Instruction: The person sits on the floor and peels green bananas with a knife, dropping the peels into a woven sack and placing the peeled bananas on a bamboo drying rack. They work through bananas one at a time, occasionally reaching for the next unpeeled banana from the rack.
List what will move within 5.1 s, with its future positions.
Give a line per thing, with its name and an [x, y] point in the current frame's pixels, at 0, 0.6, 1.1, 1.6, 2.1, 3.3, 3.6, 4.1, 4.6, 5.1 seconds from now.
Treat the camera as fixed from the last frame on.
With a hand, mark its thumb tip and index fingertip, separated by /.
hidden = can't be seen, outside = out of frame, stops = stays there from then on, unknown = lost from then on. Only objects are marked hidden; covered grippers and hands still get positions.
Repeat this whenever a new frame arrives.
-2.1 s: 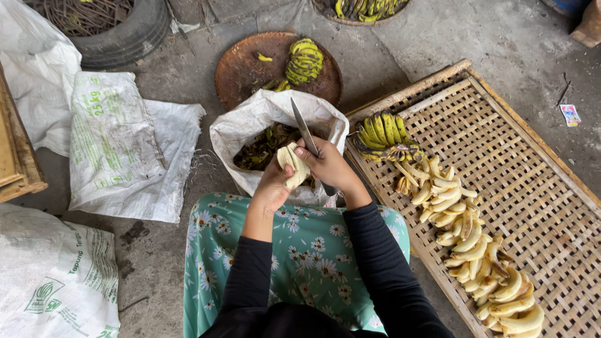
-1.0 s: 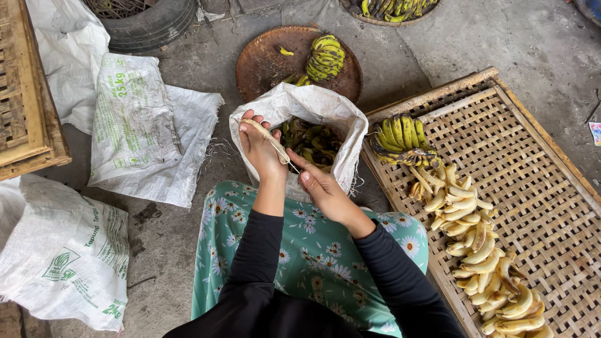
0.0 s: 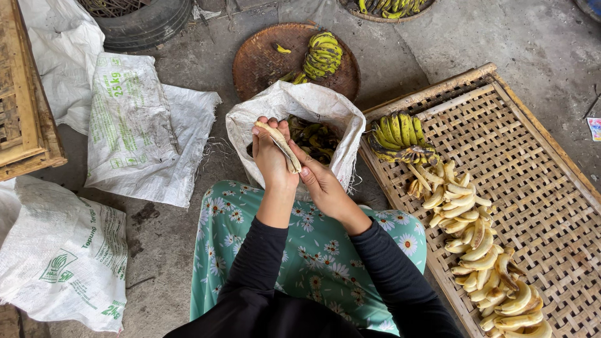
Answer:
kitchen knife with dark handle: [297, 164] [295, 161] [352, 155] [544, 259] outside [553, 287] [550, 251] [436, 156] [335, 158] [320, 142]
small banana: [281, 144] [295, 156] [317, 148] [451, 198] [507, 270] hidden hidden hidden hidden hidden
small dark-spotted banana: hidden hidden hidden hidden hidden hidden hidden [395, 151] [316, 144] [303, 137]
left hand: [253, 127]/[265, 120] [276, 134]/[290, 124] [327, 132]/[325, 116] [466, 187]/[462, 178] [521, 278]/[510, 257] [391, 158]/[388, 144] [400, 154]/[400, 144] [389, 137]/[399, 139] [312, 133]/[323, 137] [299, 128]/[305, 131]
right hand: [300, 169]/[292, 144] [303, 163]/[299, 137] [335, 153]/[338, 119] [576, 264]/[597, 271] outside [585, 308]/[575, 279] [572, 259]/[559, 236] [438, 157]/[458, 138] [329, 166]/[343, 134] [318, 147]/[321, 133]

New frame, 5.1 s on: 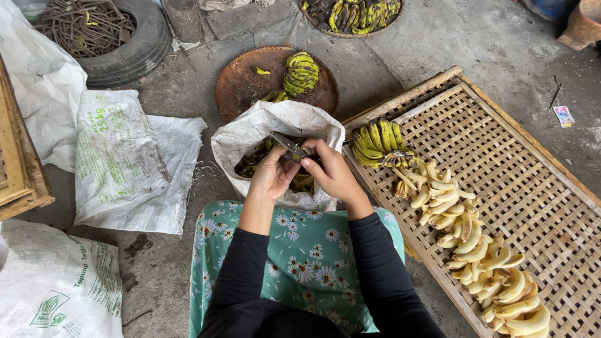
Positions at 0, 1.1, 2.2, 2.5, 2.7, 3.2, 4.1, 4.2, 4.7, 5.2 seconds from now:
kitchen knife with dark handle: [305, 156] [303, 141] [320, 139] [314, 143] [329, 139] [303, 151] [297, 163] [288, 172] stops
small dark-spotted banana: [289, 153] [285, 164] [292, 148] [270, 145] [241, 147] [268, 143] [264, 156] [262, 149] [255, 147] [255, 145]
left hand: [284, 145]/[290, 147] [271, 151]/[277, 143] [276, 139]/[275, 131] [260, 138]/[267, 134] [215, 144]/[218, 137] [257, 132]/[257, 119] [247, 134]/[256, 129] [239, 132]/[251, 124] [231, 131]/[242, 125] [228, 131]/[241, 125]
right hand: [304, 161]/[305, 147] [287, 146]/[289, 146] [305, 136]/[306, 136] [300, 139]/[299, 140] [318, 130]/[319, 132] [290, 153]/[292, 148] [301, 159]/[293, 145] [294, 172]/[279, 156] [288, 175]/[274, 158] [288, 174]/[275, 157]

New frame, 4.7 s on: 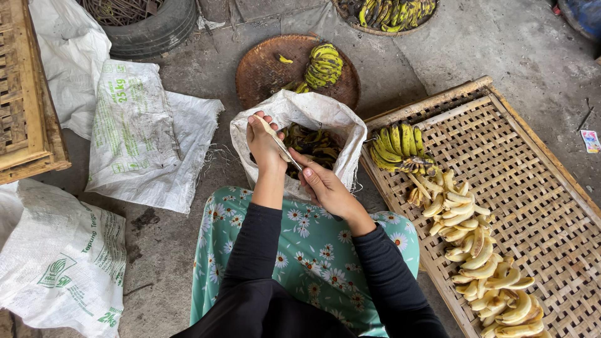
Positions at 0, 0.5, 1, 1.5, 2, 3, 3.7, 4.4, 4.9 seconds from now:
kitchen knife with dark handle: [300, 169] [300, 168] [300, 166] [300, 164] [345, 168] [545, 298] [534, 273] [413, 172] [332, 178]
small dark-spotted banana: [273, 137] [274, 136] [287, 144] [294, 159] [313, 154] [501, 227] stops
small green banana: hidden hidden hidden hidden hidden hidden [371, 162] [374, 167] [312, 165]
left hand: [250, 118]/[262, 114] [248, 118]/[262, 113] [267, 124]/[279, 122] [277, 135]/[288, 132] [311, 130]/[323, 123] [499, 221]/[506, 197] [389, 161]/[389, 155] [361, 145]/[367, 147] [303, 151]/[312, 153]
right hand: [305, 171]/[293, 151] [305, 170]/[293, 150] [304, 167]/[298, 144] [303, 165]/[299, 142] [328, 162]/[330, 134] [573, 309]/[566, 296] [563, 287]/[549, 262] [379, 176]/[392, 163] [323, 186]/[335, 146]

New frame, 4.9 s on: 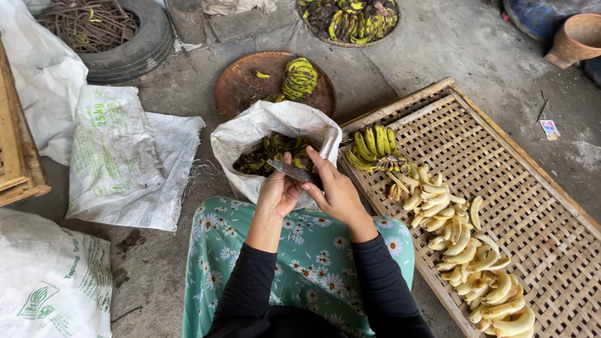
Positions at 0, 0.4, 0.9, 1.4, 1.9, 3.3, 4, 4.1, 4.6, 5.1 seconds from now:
kitchen knife with dark handle: [310, 178] [309, 173] [320, 124] [297, 143] [331, 135] [335, 129] [291, 176] [286, 180] [276, 183] [274, 174]
small green banana: [293, 170] [288, 162] [274, 171] [284, 169] [234, 143] [264, 163] [250, 153] [249, 152] [243, 150] [253, 154]
left hand: [283, 157]/[292, 159] [292, 167]/[297, 164] [279, 180]/[285, 169] [284, 165]/[278, 154] [222, 147]/[217, 135] [261, 167]/[269, 155] [229, 135]/[240, 129] [225, 134]/[233, 124] [219, 136]/[231, 125] [232, 136]/[242, 127]
right hand: [302, 186]/[310, 147] [304, 178]/[306, 163] [320, 118]/[319, 121] [282, 147]/[283, 145] [315, 127]/[315, 128] [327, 127]/[327, 124] [291, 170]/[275, 156] [289, 177]/[272, 161] [280, 186]/[266, 167] [278, 182]/[269, 160]

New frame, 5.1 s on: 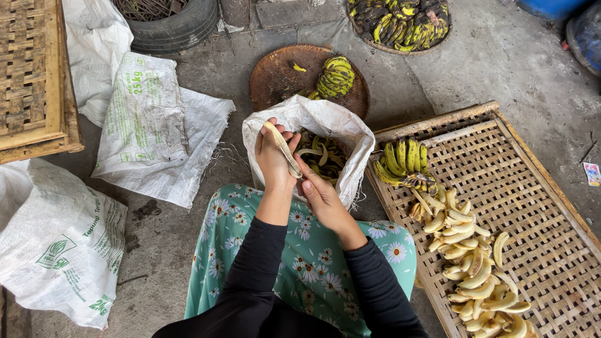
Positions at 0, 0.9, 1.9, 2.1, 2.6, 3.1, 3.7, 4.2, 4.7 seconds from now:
kitchen knife with dark handle: [300, 174] [315, 165] [387, 206] [388, 207] [461, 257] [486, 267] [487, 256] [435, 161] [389, 146]
small green banana: [283, 148] [308, 165] [505, 297] [513, 299] hidden hidden hidden hidden hidden
small yellow-green banana: hidden hidden hidden hidden hidden hidden [430, 150] [398, 161] [358, 144]
left hand: [265, 127]/[276, 120] [292, 145]/[306, 134] [521, 311]/[507, 281] [541, 334]/[532, 302] [491, 171]/[493, 152] [450, 200]/[461, 187] [440, 151]/[441, 150] [384, 163]/[392, 145] [307, 143]/[312, 122]
right hand: [303, 182]/[297, 158] [314, 172]/[314, 145] [405, 191]/[398, 189] [405, 194]/[397, 190] [471, 255]/[467, 252] [499, 265]/[506, 260] [500, 246]/[504, 241] [408, 160]/[415, 152] [364, 139]/[371, 138]

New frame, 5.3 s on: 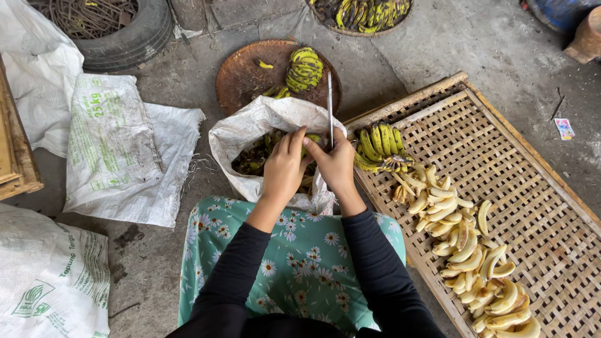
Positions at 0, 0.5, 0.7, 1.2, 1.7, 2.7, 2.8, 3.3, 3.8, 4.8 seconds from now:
kitchen knife with dark handle: [332, 127] [303, 140] [304, 140] [317, 140] [307, 150] [317, 151] [313, 155] [337, 131] [286, 162] [274, 164]
small yellow-green banana: [311, 144] [294, 137] [294, 137] [296, 144] [230, 119] [294, 147] [289, 153] [286, 179] [251, 141] [262, 145]
left hand: [307, 157]/[303, 125] [294, 146]/[281, 127] [294, 145]/[285, 127] [292, 149]/[292, 139] [219, 120]/[209, 105] [292, 150]/[304, 149] [292, 151]/[310, 159] [292, 161]/[297, 151] [222, 125]/[233, 112] [229, 128]/[247, 121]
right hand: [306, 139]/[319, 137] [300, 149]/[308, 119] [300, 147]/[309, 123] [327, 128]/[311, 143] [307, 136]/[305, 136] [306, 144]/[307, 140] [297, 153]/[298, 144] [319, 132]/[315, 134] [290, 167]/[281, 149] [283, 172]/[274, 147]

